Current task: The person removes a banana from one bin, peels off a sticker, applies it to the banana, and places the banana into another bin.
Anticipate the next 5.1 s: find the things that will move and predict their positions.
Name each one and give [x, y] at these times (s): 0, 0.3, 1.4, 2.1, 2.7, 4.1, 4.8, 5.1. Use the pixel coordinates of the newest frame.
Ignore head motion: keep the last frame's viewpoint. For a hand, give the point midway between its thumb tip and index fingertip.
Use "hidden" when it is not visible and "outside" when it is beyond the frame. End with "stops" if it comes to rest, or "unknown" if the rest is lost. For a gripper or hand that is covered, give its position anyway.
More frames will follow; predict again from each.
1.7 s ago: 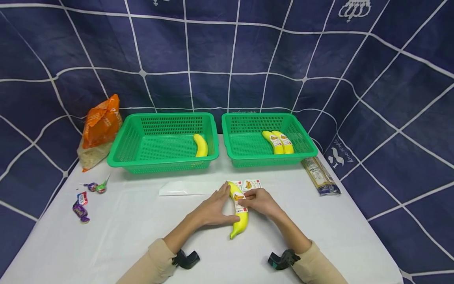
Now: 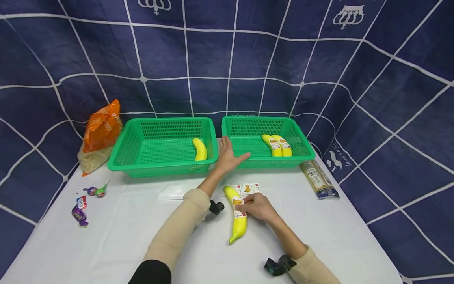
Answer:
yellow banana with a label: [239, 214] [240, 214] [251, 211] [274, 174] [276, 144] [264, 143] [262, 146] [262, 147]
right hand: [237, 210] [237, 210] [247, 205] [271, 167] [273, 140] [264, 141] [263, 146] [262, 147]

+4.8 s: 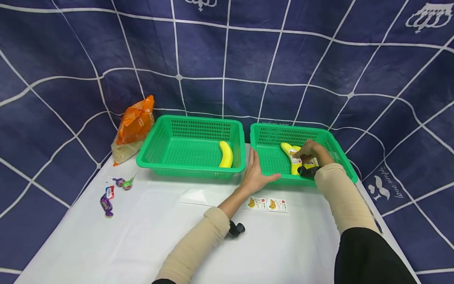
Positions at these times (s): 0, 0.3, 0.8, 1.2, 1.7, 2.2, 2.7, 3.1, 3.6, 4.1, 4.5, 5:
left hand: [266, 162] [265, 162] [265, 162] [266, 162] [266, 162] [266, 162] [267, 162] [268, 163] [239, 151] [175, 144] [147, 151] [145, 154]

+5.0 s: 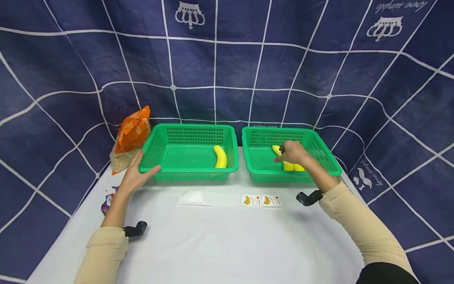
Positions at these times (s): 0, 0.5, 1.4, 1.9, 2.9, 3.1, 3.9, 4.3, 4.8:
right hand: [276, 160] [256, 154] [214, 140] [215, 144] [215, 153] [214, 153] [214, 150] stops

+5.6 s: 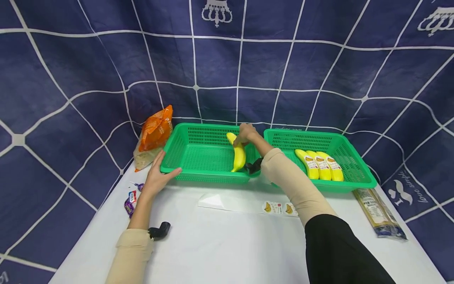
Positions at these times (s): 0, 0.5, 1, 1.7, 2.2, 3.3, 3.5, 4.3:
yellow banana: [239, 152] [249, 148] [259, 160] [273, 191] [270, 224] [278, 246] stops
right hand: [235, 143] [245, 139] [256, 152] [268, 183] [265, 215] [275, 238] stops

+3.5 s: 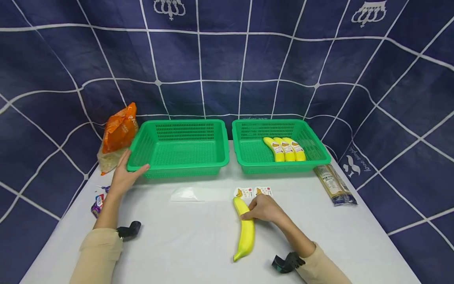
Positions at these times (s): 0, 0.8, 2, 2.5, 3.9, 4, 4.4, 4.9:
left hand: [131, 157] [174, 175] [226, 208] stops
right hand: [244, 220] [243, 220] [242, 220] [244, 217] [238, 194] [238, 193] [239, 191] [247, 185]

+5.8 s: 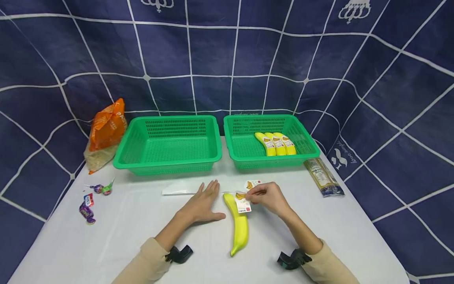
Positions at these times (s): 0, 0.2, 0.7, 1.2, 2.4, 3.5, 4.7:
white sticker with banana picture: [243, 203] [242, 206] [241, 208] [239, 213] stops
left hand: [220, 203] [225, 207] [232, 216] unknown
right hand: [244, 200] [243, 203] [242, 205] [241, 210] [240, 212] stops

